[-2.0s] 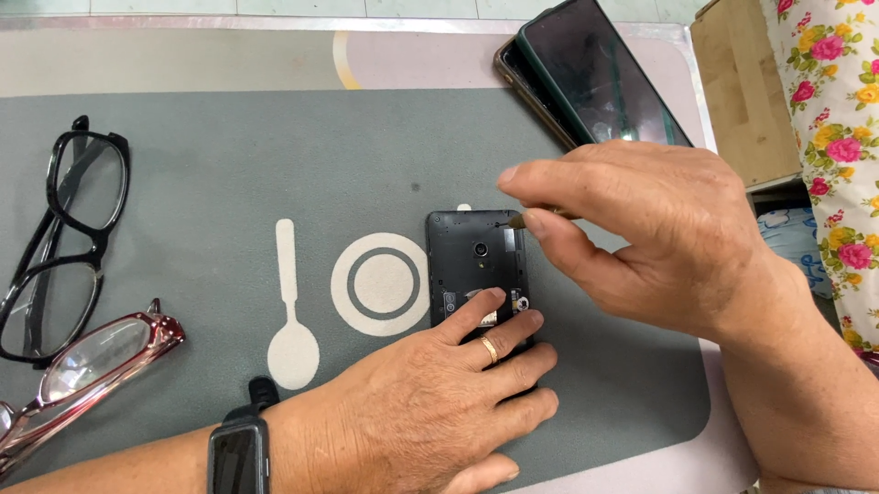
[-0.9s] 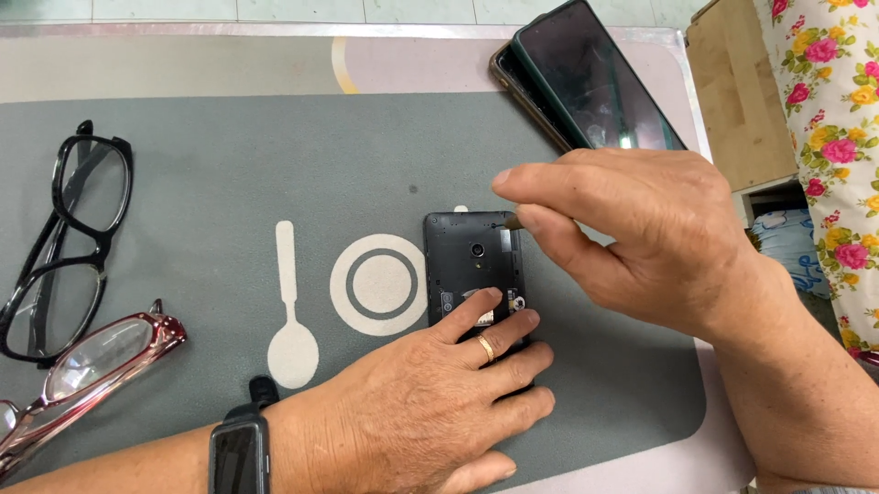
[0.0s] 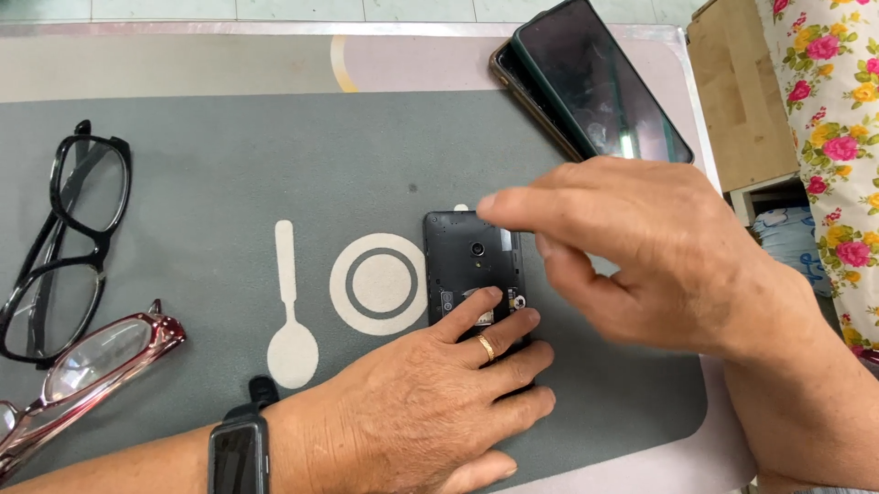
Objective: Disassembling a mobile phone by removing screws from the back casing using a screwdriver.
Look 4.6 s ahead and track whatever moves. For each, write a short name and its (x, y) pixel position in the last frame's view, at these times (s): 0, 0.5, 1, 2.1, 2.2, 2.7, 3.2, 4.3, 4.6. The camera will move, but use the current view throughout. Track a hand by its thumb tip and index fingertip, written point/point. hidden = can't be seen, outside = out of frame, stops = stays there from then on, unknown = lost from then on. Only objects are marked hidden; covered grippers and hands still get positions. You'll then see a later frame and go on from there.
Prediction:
brass-colored precision screwdriver: (543, 216) (517, 220) (529, 222) (545, 214) (522, 218) (552, 209) (566, 204) (572, 199) (561, 206)
right hand: (559, 223)/(491, 214) (530, 200)/(509, 176) (566, 219)/(496, 205) (556, 211)/(505, 187) (535, 204)/(513, 176) (534, 203)/(509, 169) (528, 187)/(527, 165) (530, 186)/(537, 158) (528, 208)/(516, 171)

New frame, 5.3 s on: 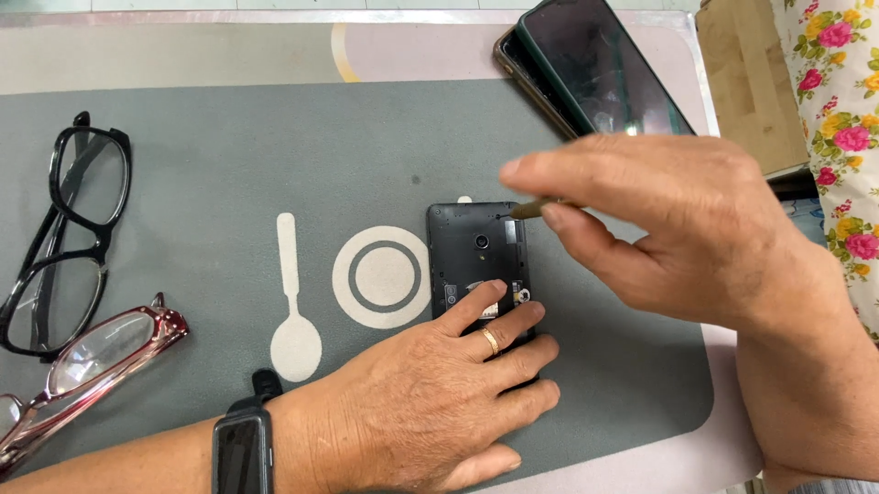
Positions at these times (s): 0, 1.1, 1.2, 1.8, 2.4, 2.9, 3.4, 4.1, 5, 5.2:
brass-colored precision screwdriver: (547, 206) (556, 177) (546, 170) (502, 175) (432, 200) (455, 157) (466, 156) (454, 168) (442, 204) hidden
left hand: (512, 466)/(541, 391) (513, 460)/(532, 391) (515, 458)/(535, 392) (516, 459)/(532, 389) (512, 455)/(535, 389) (535, 403)/(554, 381) (412, 218)/(421, 177) (463, 116)/(468, 109) (422, 175)/(458, 129) (462, 167)/(445, 137)
right hand: (559, 193)/(518, 183) (510, 150)/(506, 128) (494, 143)/(483, 119) (456, 156)/(445, 121) (448, 183)/(382, 168) (444, 134)/(407, 97) (417, 146)/(422, 20) (551, 215)/(487, 201) (490, 162)/(457, 159) (493, 159)/(463, 156)

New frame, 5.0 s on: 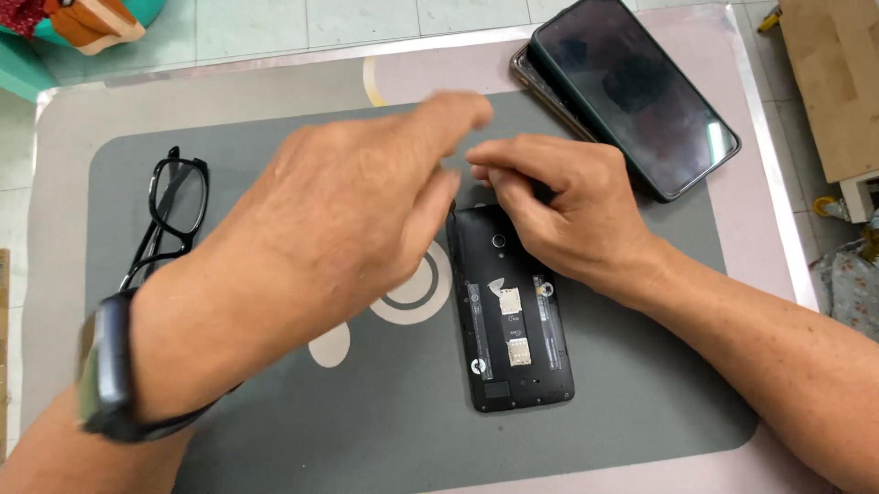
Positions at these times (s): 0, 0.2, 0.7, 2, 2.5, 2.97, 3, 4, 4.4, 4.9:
left hand: (432, 178)/(464, 135) (472, 170)/(452, 143) (435, 181)/(462, 168) (436, 220)/(508, 200) (427, 195)/(475, 176) (459, 158)/(421, 170) (460, 153)/(417, 174) (473, 159)/(462, 157) (451, 159)/(473, 156) (473, 165)/(467, 179)
right hand: (501, 165)/(470, 163) (508, 162)/(478, 160) (521, 177)/(477, 174) (510, 177)/(481, 182) (517, 174)/(475, 174) (513, 176)/(485, 179) (513, 177)/(485, 178) (513, 176)/(487, 181) (515, 175)/(486, 181) (519, 174)/(477, 175)

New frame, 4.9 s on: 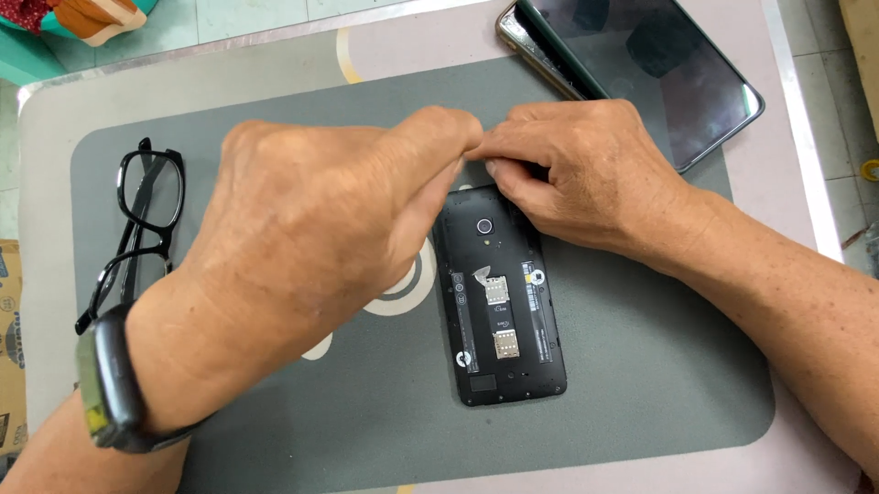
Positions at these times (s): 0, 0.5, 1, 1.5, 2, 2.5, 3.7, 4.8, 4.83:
left hand: (441, 144)/(434, 160) (393, 158)/(449, 116) (378, 178)/(451, 129) (434, 156)/(457, 156) (437, 163)/(436, 155) (400, 168)/(436, 138) (443, 136)/(444, 141) (464, 188)/(490, 170) (457, 195)/(497, 172)
right hand: (505, 151)/(459, 153) (500, 153)/(469, 159) (499, 152)/(470, 158) (515, 151)/(512, 172) (510, 145)/(549, 173) (508, 142)/(532, 175) (508, 143)/(572, 169) (510, 145)/(558, 170) (513, 146)/(562, 168)

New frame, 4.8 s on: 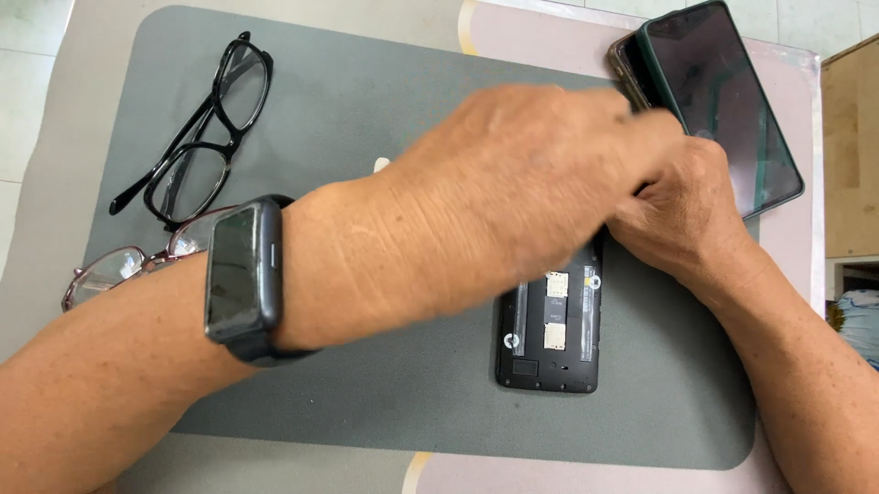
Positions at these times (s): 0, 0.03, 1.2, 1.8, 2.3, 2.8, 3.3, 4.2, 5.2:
left hand: (581, 185)/(622, 174) (573, 189)/(627, 178) (527, 120)/(552, 137) (542, 149)/(598, 136) (544, 180)/(617, 162) (538, 154)/(577, 139) (583, 155)/(598, 89) (547, 186)/(667, 154) (554, 134)/(592, 124)
right hand: (594, 162)/(637, 196) (594, 164)/(639, 196) (599, 160)/(633, 201) (601, 158)/(626, 196) (587, 157)/(639, 198) (595, 158)/(629, 196) (599, 165)/(585, 184) (593, 163)/(592, 180) (595, 166)/(562, 160)

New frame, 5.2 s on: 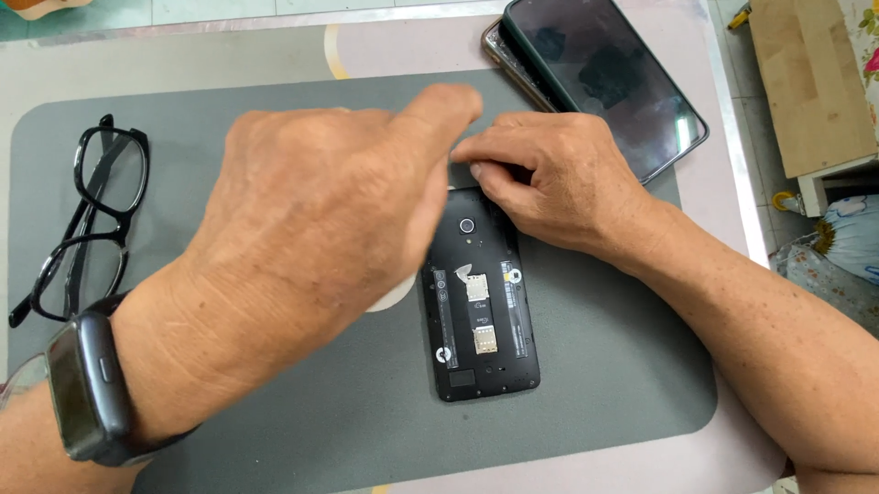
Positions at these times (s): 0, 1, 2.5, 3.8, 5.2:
left hand: (412, 145)/(441, 127) (431, 129)/(438, 131) (429, 127)/(420, 149) (401, 137)/(447, 84) (443, 152)/(429, 83)
right hand: (487, 159)/(454, 161) (488, 155)/(454, 161) (485, 155)/(451, 160) (656, 390)/(654, 396) (478, 168)/(438, 175)

